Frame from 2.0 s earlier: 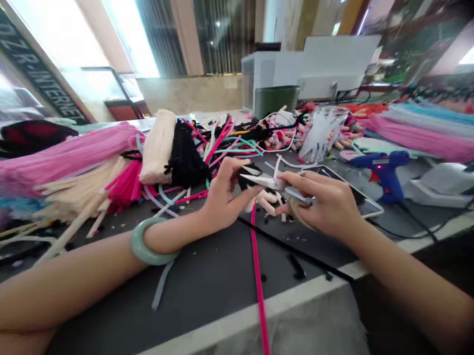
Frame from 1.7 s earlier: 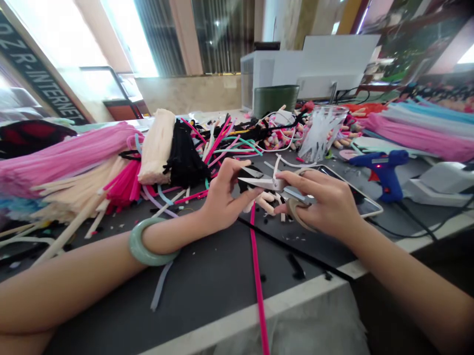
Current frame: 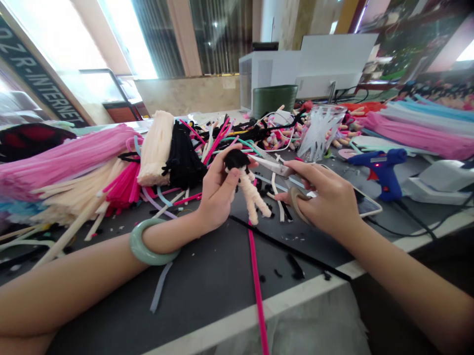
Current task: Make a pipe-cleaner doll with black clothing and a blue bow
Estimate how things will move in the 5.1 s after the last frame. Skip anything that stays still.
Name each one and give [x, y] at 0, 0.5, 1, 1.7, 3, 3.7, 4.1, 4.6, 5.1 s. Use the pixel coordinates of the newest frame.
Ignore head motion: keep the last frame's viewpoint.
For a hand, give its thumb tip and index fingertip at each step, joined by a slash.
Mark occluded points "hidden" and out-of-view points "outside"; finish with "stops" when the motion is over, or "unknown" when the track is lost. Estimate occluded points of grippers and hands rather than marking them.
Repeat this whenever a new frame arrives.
cream pipe-cleaner doll with black hair: [247, 185] [243, 188] [238, 190] [240, 196] [249, 201] [253, 195] [261, 190] [256, 201] [257, 204]
metal scissors: [284, 171] [282, 171] [278, 176] [274, 183] [275, 183] [278, 178] [279, 177] [276, 180] [274, 181]
left hand: [240, 168]/[243, 149] [235, 164]/[241, 154] [226, 155]/[236, 148] [232, 160]/[242, 165] [241, 171]/[246, 166] [238, 171]/[260, 160] [240, 182]/[256, 160] [242, 182]/[259, 164] [244, 182]/[263, 168]
right hand: [285, 189]/[286, 165] [282, 189]/[285, 167] [280, 193]/[282, 171] [276, 202]/[277, 178] [280, 196]/[278, 176] [291, 189]/[284, 173] [290, 191]/[284, 175] [288, 191]/[281, 172] [288, 192]/[279, 172]

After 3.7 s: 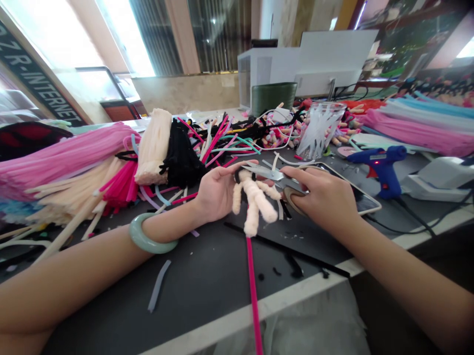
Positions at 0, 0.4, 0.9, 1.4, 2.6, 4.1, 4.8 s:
cream pipe-cleaner doll with black hair: [252, 193] [259, 188] [254, 200] [255, 202] [254, 201] [251, 205] [244, 198]
metal scissors: [277, 176] [278, 175] [274, 178] [273, 179] [273, 183] [285, 169] [276, 176]
left hand: [236, 169]/[259, 158] [239, 180]/[255, 157] [240, 180]/[258, 162] [242, 180]/[262, 166] [242, 182]/[261, 170] [256, 179]/[262, 170] [238, 171]/[248, 162]

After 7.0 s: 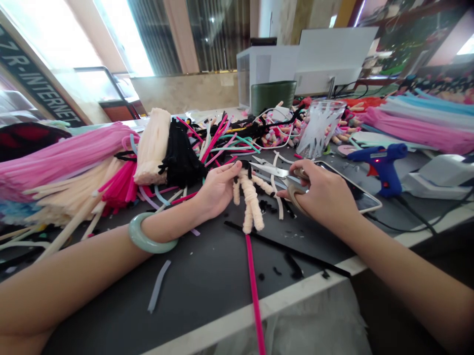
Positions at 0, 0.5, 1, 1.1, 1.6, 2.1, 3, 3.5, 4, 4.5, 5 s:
cream pipe-cleaner doll with black hair: [249, 191] [243, 190] [242, 191] stops
metal scissors: [282, 174] [280, 177] [279, 179] [279, 179] [279, 180] [279, 182] [278, 179] [278, 179] [277, 181] stops
right hand: [283, 188]/[292, 174] [285, 189]/[291, 177] [282, 193]/[289, 180] [282, 193]/[289, 180] [285, 192]/[291, 183] [284, 192]/[290, 185] [284, 190]/[290, 180] [282, 193]/[289, 181] [278, 198]/[284, 180] [283, 193]/[287, 182] [282, 194]/[286, 189]

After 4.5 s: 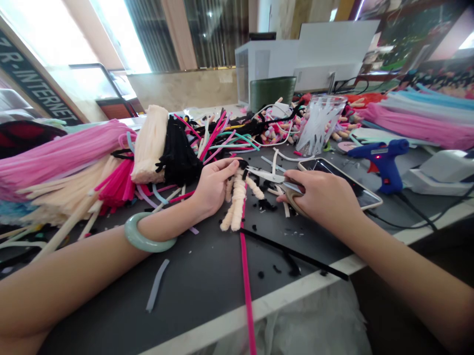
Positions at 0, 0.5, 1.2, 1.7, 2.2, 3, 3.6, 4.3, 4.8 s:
left hand: [242, 162]/[243, 160] [242, 160]/[244, 161] [233, 157]/[232, 152] [235, 159]/[238, 155] [237, 162]/[239, 158] [241, 165]/[240, 159] [239, 165]/[240, 161] [246, 168]/[241, 162] [248, 171]/[240, 163]

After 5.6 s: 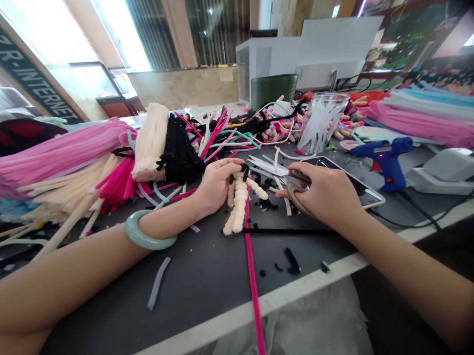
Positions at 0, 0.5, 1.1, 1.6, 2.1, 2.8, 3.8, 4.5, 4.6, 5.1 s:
cream pipe-cleaner doll with black hair: [241, 192] [247, 194] [246, 189] [245, 190] [240, 187] [234, 182] [234, 187] [236, 187] [238, 186] [241, 179]
metal scissors: [281, 172] [282, 171] [280, 173] [276, 177] [280, 172] [276, 178] [275, 181] [276, 182] [276, 180] [280, 174]
left hand: [242, 167]/[244, 162] [252, 173]/[246, 163] [247, 165]/[245, 164] [233, 161]/[239, 161] unknown
right hand: [285, 185]/[288, 175] [284, 185]/[288, 173] [284, 186]/[287, 174] [280, 191]/[284, 175] [282, 189]/[288, 173] [286, 186]/[285, 170] [287, 187]/[286, 175] [286, 189]/[287, 180] [286, 187]/[288, 178] [294, 182]/[292, 173]

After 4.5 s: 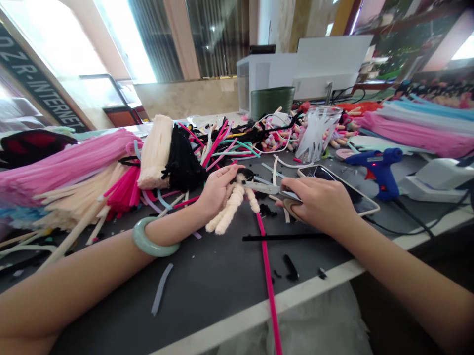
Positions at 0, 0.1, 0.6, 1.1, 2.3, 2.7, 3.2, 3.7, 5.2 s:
cream pipe-cleaner doll with black hair: [237, 195] [239, 194] [242, 188] [240, 182] [247, 177] [243, 172] [243, 173] [242, 175] [239, 175]
left hand: [240, 164]/[246, 167] [239, 163]/[249, 168] [252, 183]/[252, 169] [250, 179]/[242, 171] [251, 175]/[249, 166] [250, 173]/[245, 162] [250, 174]/[246, 163] [249, 175]/[246, 166] [238, 166]/[236, 149]
right hand: [285, 197]/[286, 188] [285, 195]/[286, 186] [293, 190]/[290, 182] [279, 199]/[287, 172] [277, 202]/[281, 189] [273, 205]/[282, 190] [276, 201]/[282, 187] [287, 192]/[289, 185] [281, 195]/[287, 183]

